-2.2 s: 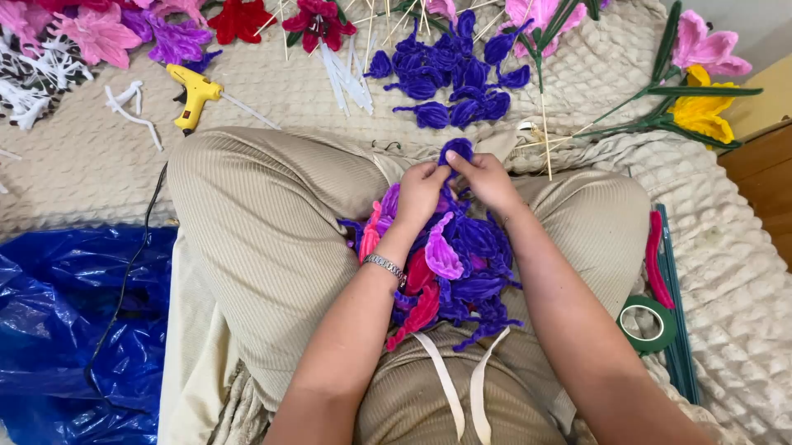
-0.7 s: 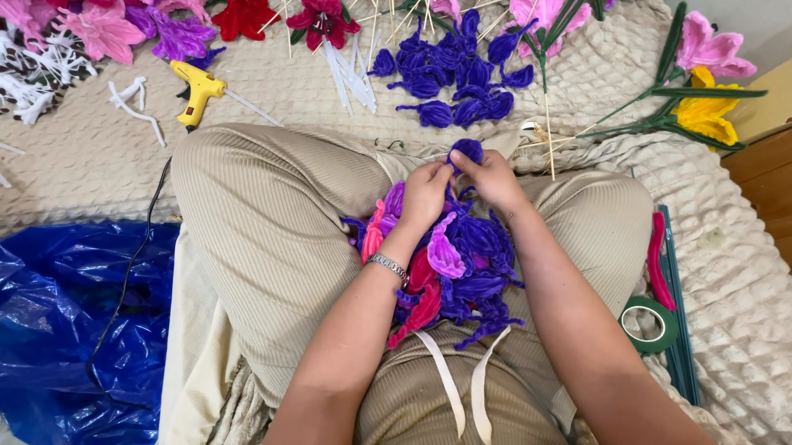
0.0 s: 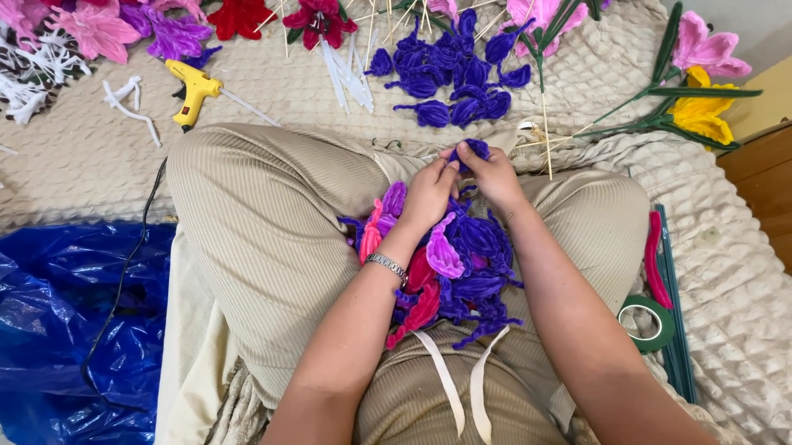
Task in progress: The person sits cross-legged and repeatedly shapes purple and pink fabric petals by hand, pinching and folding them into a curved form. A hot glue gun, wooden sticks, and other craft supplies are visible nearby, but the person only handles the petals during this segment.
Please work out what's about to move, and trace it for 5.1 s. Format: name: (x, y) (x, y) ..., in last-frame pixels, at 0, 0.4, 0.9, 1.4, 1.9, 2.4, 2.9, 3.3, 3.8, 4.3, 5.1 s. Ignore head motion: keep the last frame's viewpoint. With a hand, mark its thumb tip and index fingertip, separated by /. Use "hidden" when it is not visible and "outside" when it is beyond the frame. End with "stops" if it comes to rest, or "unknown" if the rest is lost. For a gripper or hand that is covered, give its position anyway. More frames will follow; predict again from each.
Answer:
purple fuzzy petal: (473, 152) (468, 154) (469, 153) (468, 153) (464, 157) (474, 149) (474, 146) (473, 140) (470, 128) (469, 128) (463, 149)
left hand: (455, 162)/(461, 180) (452, 164)/(455, 173) (453, 162)/(464, 174) (462, 170)/(464, 181) (459, 175)/(461, 183) (461, 163)/(463, 180) (468, 171)/(465, 183) (466, 166)/(464, 179) (464, 152)/(463, 168) (461, 147)/(463, 161) (449, 157)/(447, 175)
right hand: (449, 139)/(446, 161) (446, 144)/(444, 162) (448, 141)/(444, 159) (459, 136)/(456, 155) (452, 148)/(451, 166) (475, 128)/(454, 138) (459, 142)/(461, 150) (456, 139)/(457, 149) (462, 130)/(465, 149) (462, 127)/(461, 150) (442, 135)/(436, 149)

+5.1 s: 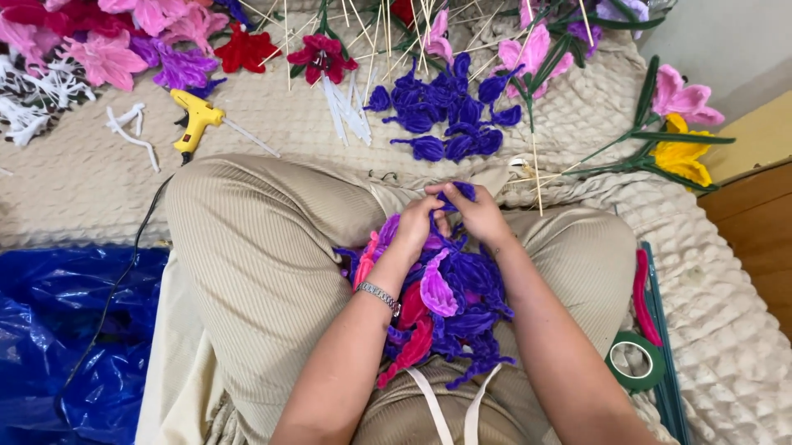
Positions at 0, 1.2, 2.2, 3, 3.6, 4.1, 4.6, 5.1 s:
purple fuzzy petal: (458, 194) (463, 192) (465, 184) (458, 188) (451, 181) (450, 186) (440, 196) (443, 198)
left hand: (445, 200)/(443, 217) (454, 208)/(456, 216) (460, 206)/(458, 221) (462, 206)/(461, 221) (453, 197)/(454, 210) (449, 197)/(451, 208) (437, 201)/(438, 202) (437, 204)/(430, 202)
right hand: (438, 183)/(432, 194) (447, 192)/(451, 191) (472, 175)/(467, 190) (463, 176)/(462, 166) (477, 169)/(461, 170) (448, 193)/(450, 196) (447, 202)/(445, 204) (446, 205)/(444, 212)

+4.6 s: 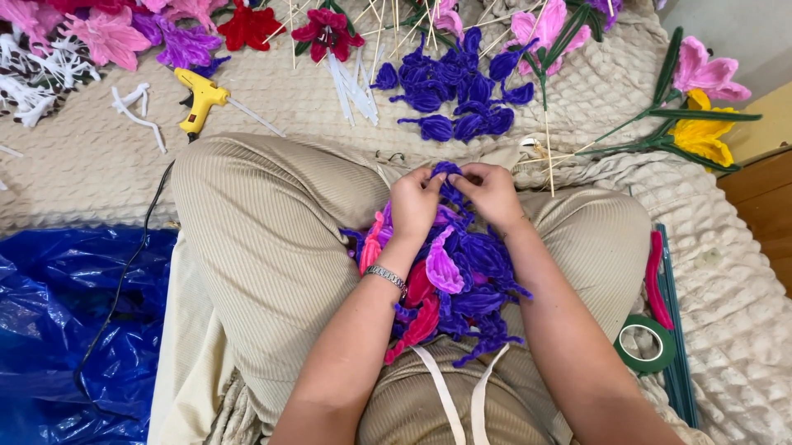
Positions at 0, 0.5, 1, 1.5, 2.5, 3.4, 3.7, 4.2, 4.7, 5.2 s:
purple fuzzy petal: (445, 172) (449, 174) (448, 175) (446, 176) (442, 171) (476, 138) (476, 138) (477, 137) (460, 141) (469, 127)
purple fuzzy petal: hidden hidden hidden hidden hidden (470, 202) (465, 183) (466, 199) stops
left hand: (443, 176)/(443, 177) (443, 179)/(435, 177) (446, 176)/(434, 176) (452, 174)/(436, 181) (448, 175)/(435, 183) (452, 191)/(437, 201) (451, 194)/(438, 168) (451, 196)/(444, 197) (452, 195)/(444, 196) (457, 198)/(446, 193)
right hand: (452, 177)/(451, 179) (451, 180)/(449, 187) (448, 179)/(448, 191) (447, 184)/(450, 198) (452, 187)/(447, 185) (456, 183)/(463, 162) (462, 200)/(457, 164) (467, 169)/(469, 151) (481, 164)/(468, 149) (475, 165)/(472, 135)

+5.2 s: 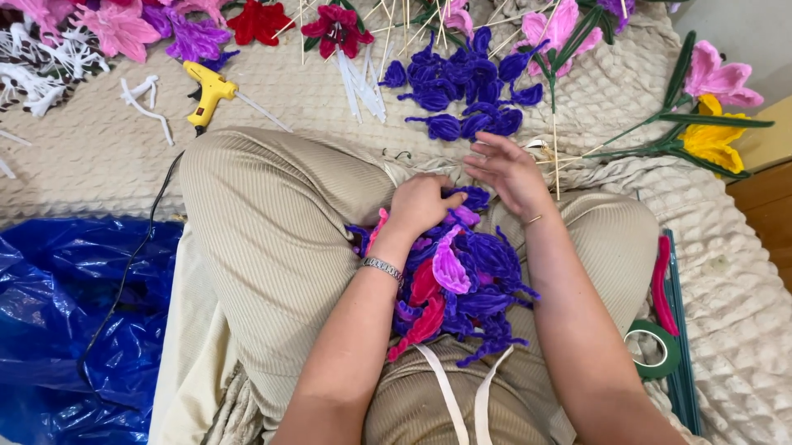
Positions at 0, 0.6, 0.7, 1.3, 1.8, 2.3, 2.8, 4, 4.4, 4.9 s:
purple fuzzy petal: (470, 198) (463, 175) (463, 170) (464, 172) (459, 163) (455, 167) (452, 177) (467, 171) stops
left hand: (462, 196)/(451, 191) (465, 191)/(454, 186) (469, 190)/(458, 190) (465, 189)/(457, 203) (458, 179)/(458, 190) (448, 175)/(443, 174) (452, 175)/(453, 163) (460, 191)/(459, 197) (464, 183)/(458, 194) (456, 180)/(451, 193)
right hand: (480, 164)/(478, 134) (475, 170)/(476, 151) (477, 164)/(478, 145) (451, 171)/(453, 161) (458, 165)/(462, 171) (458, 168)/(469, 183) (458, 176)/(457, 181) (459, 163)/(461, 165) (462, 158)/(460, 149) (458, 168)/(462, 184)

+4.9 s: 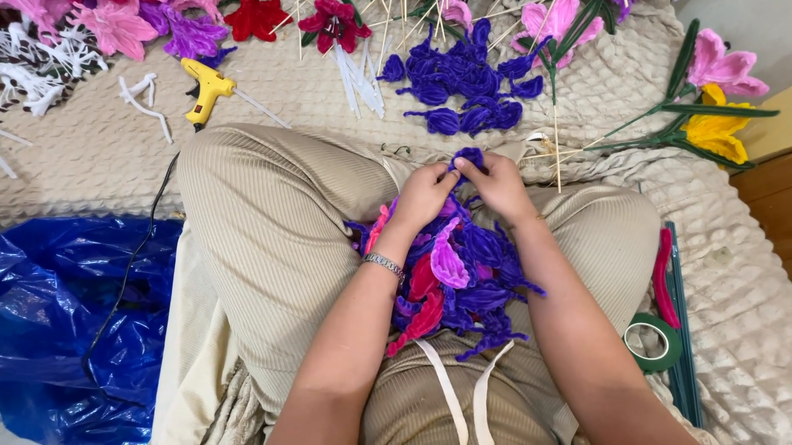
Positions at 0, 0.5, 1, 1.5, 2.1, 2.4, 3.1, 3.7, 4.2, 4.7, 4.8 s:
left hand: (457, 174)/(452, 187) (459, 171)/(461, 187) (454, 170)/(456, 187) (460, 173)/(460, 191) (452, 168)/(452, 183) (453, 168)/(454, 182) (448, 169)/(455, 178) (465, 177)/(468, 193) stops
right hand: (458, 162)/(463, 178) (465, 149)/(468, 171) (454, 159)/(462, 183) (462, 157)/(461, 169) (455, 159)/(466, 193) (456, 159)/(471, 192) (458, 159)/(463, 185) (459, 159)/(466, 176) (458, 159)/(466, 179) (457, 144)/(462, 172) (463, 149)/(470, 174)

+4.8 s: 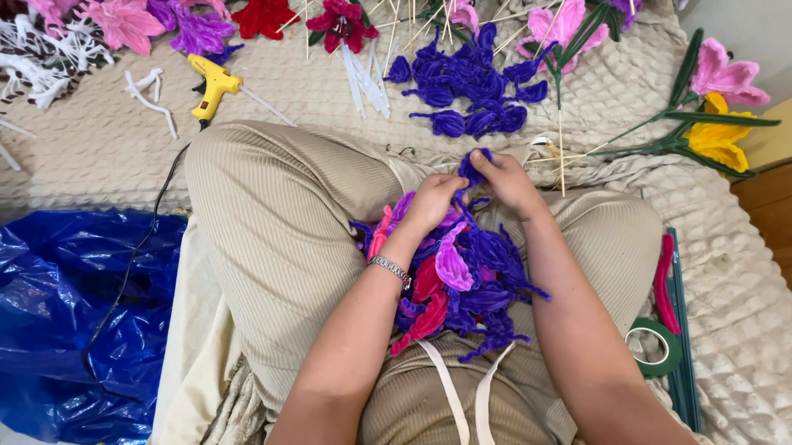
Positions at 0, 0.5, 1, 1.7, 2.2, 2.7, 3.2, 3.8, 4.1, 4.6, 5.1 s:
left hand: (468, 182)/(472, 195) (451, 172)/(455, 185) (449, 172)/(449, 187) (459, 178)/(460, 192) (469, 190)/(468, 201) (466, 179)/(469, 191) (464, 179)/(466, 190) (455, 177)/(453, 192) (456, 178)/(456, 190) (453, 174)/(457, 185) (454, 172)/(458, 185)
right hand: (468, 152)/(474, 177) (460, 170)/(473, 191) (461, 169)/(465, 193) (460, 166)/(470, 191) (451, 159)/(457, 177) (476, 146)/(475, 181) (487, 147)/(486, 180) (459, 167)/(474, 191) (457, 165)/(459, 183) (455, 159)/(456, 183) (500, 136)/(472, 150)

